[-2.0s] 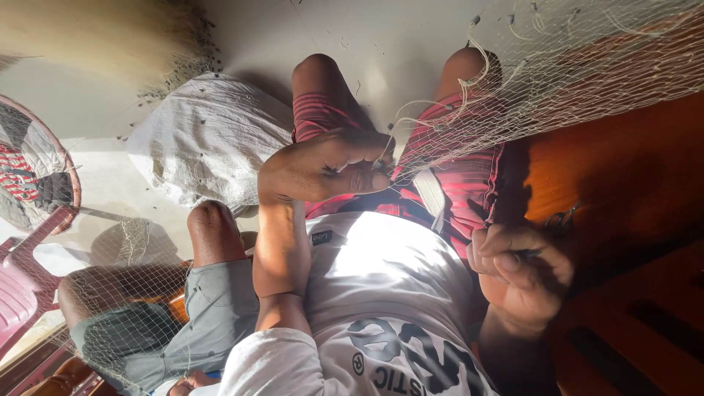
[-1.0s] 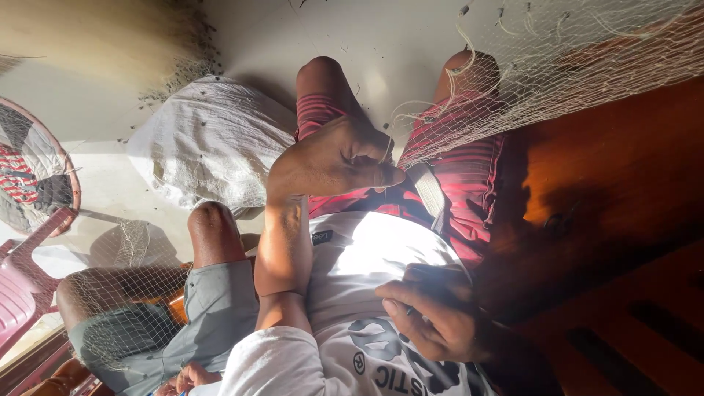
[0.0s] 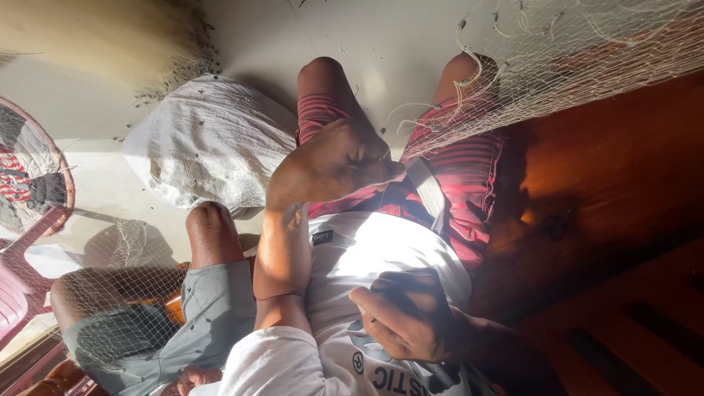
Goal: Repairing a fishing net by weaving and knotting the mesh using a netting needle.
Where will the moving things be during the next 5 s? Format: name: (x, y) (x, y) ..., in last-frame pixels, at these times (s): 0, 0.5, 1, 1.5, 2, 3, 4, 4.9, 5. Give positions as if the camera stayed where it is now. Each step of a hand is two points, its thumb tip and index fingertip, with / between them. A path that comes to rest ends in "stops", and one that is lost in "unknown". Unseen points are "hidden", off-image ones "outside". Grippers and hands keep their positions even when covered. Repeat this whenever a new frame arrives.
white mesh fishing net with small weights: (550, 75) (537, 61) (494, 25) (504, 28) (506, 17) (526, 11) (541, 30) (524, 17) (532, 16)
left hand: (400, 174)/(373, 186) (382, 150)/(368, 168) (358, 101)/(370, 108) (359, 108)/(360, 112) (361, 126)/(345, 124) (366, 147)/(339, 136) (371, 167)/(350, 153) (363, 159)/(334, 146) (363, 164)/(337, 150)
right hand: (369, 305)/(354, 294) (379, 290)/(368, 277) (384, 237)/(373, 233) (456, 245)/(447, 228) (472, 231)/(461, 223) (406, 161)/(387, 150) (386, 182)/(357, 182) (357, 348)/(365, 343) (381, 264)/(360, 248)

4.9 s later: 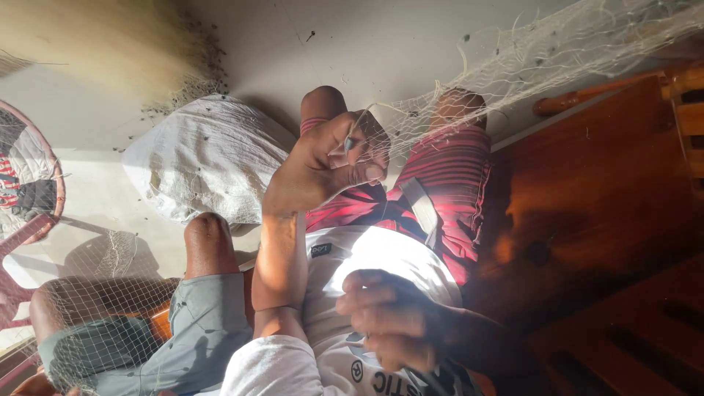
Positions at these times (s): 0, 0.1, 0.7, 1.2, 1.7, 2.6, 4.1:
white mesh fishing net with small weights: (528, 64) (535, 64) (526, 52) (526, 61) (510, 57) (511, 51) (501, 75)
small netting needle: hidden hidden hidden (381, 208) (382, 224) (384, 259) hidden
left hand: (379, 174)/(356, 160) (380, 179)/(359, 164) (374, 168)/(352, 155) (377, 187)/(343, 173) (377, 180)/(347, 170) (374, 169)/(334, 160) (372, 188)/(346, 177)
right hand: (368, 351)/(377, 346) (392, 271)/(374, 255) (426, 233)/(413, 219) (390, 190)/(382, 183) (373, 224)/(370, 217) (361, 262)/(371, 275) (388, 251)/(378, 244)

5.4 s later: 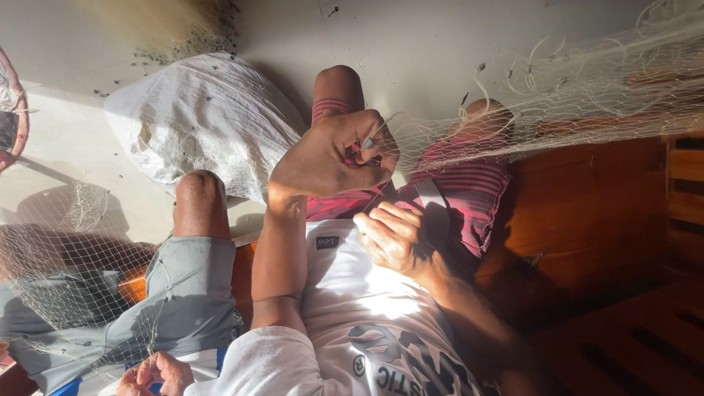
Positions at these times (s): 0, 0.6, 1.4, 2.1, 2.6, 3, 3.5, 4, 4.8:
white mesh fishing net with small weights: (550, 105) (554, 71) (556, 72) (553, 62) (465, 81) (409, 143) (482, 135) (582, 107) (597, 65)
left hand: (391, 177)/(369, 165) (394, 163)/(368, 146) (389, 152)/(359, 140) (385, 146)/(350, 136) (361, 136)/(340, 120) (368, 191)/(350, 155) (377, 189)/(371, 169) (389, 192)/(381, 161) (394, 169)/(364, 143)
right hand: (360, 224)/(353, 217) (444, 257)/(438, 254) (474, 235)/(468, 229) (430, 232)/(424, 228) (423, 208)/(422, 203) (467, 204)/(463, 200) (457, 267)/(450, 255) (404, 287)/(397, 279) (388, 259)/(383, 250)

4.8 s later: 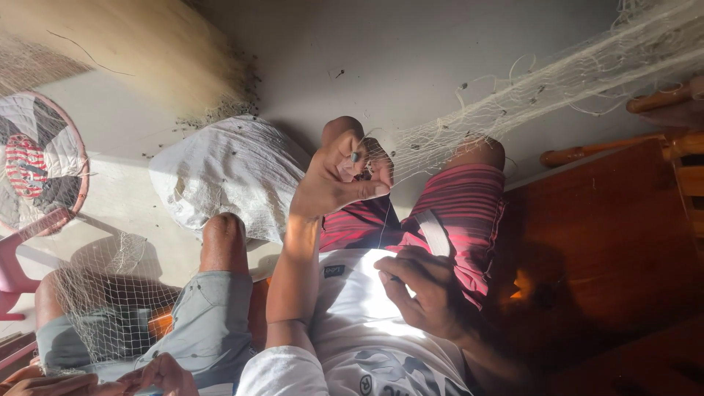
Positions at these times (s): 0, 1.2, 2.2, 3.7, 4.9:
white mesh fishing net with small weights: (544, 90) (543, 81) (541, 90) (532, 104) (529, 107)
small netting needle: hidden hidden (477, 180) (395, 195) (404, 192)
right hand: (385, 275)/(379, 266) (403, 184)/(401, 185) (430, 155)/(433, 149) (384, 214)/(393, 209) (413, 189)/(409, 185)

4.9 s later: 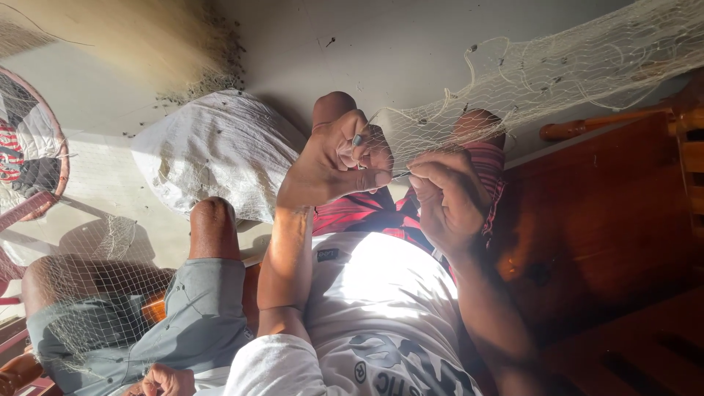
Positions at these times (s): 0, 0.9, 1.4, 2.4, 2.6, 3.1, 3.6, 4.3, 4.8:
small netting needle: (405, 175) (404, 175) (452, 200) (442, 185) (443, 187) (475, 200) hidden hidden hidden
left hand: (390, 178)/(358, 160) (395, 179)/(368, 160) (395, 180)/(366, 163) (397, 177)/(366, 159) (396, 173)/(364, 160) (401, 182)/(365, 165) (392, 161)/(344, 160) (396, 173)/(352, 167) (397, 178)/(362, 169)
right hand: (414, 172)/(410, 167) (398, 179)/(391, 161) (422, 191)/(430, 172) (410, 166)/(405, 175) (414, 168)/(406, 170) (444, 186)/(434, 184) (420, 195)/(412, 194) (434, 206)/(423, 195) (435, 205)/(427, 196)

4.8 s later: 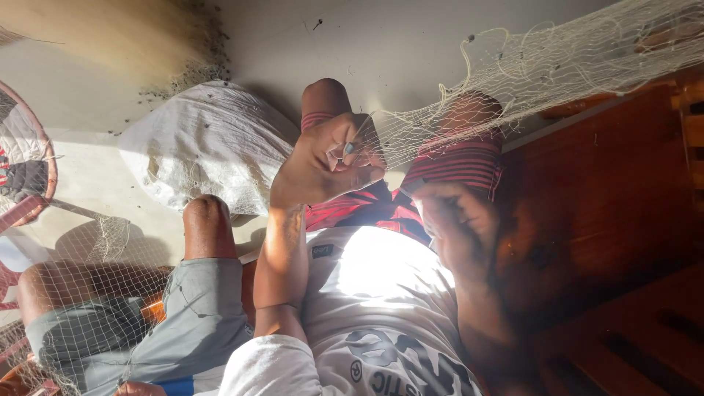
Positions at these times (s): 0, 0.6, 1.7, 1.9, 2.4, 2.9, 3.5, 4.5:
white mesh fishing net with small weights: (533, 72) (534, 64) (532, 68) (531, 68) (532, 58) (543, 59) (538, 47) (535, 51)
small netting needle: hidden (466, 189) hidden hidden (425, 152) (423, 164) (425, 168) hidden
left hand: (386, 174)/(349, 168) (385, 174)/(345, 169) (387, 171)/(354, 163) (384, 168)/(349, 159) (381, 169)/(348, 162) (390, 166)/(353, 161) (387, 158)/(343, 161) (379, 153)/(336, 164)
right hand: (428, 199)/(419, 190) (432, 192)/(434, 182) (390, 156)/(434, 186) (387, 154)/(430, 184) (385, 163)/(398, 170) (385, 165)/(388, 161) (386, 164)/(387, 157) (445, 199)/(427, 188)

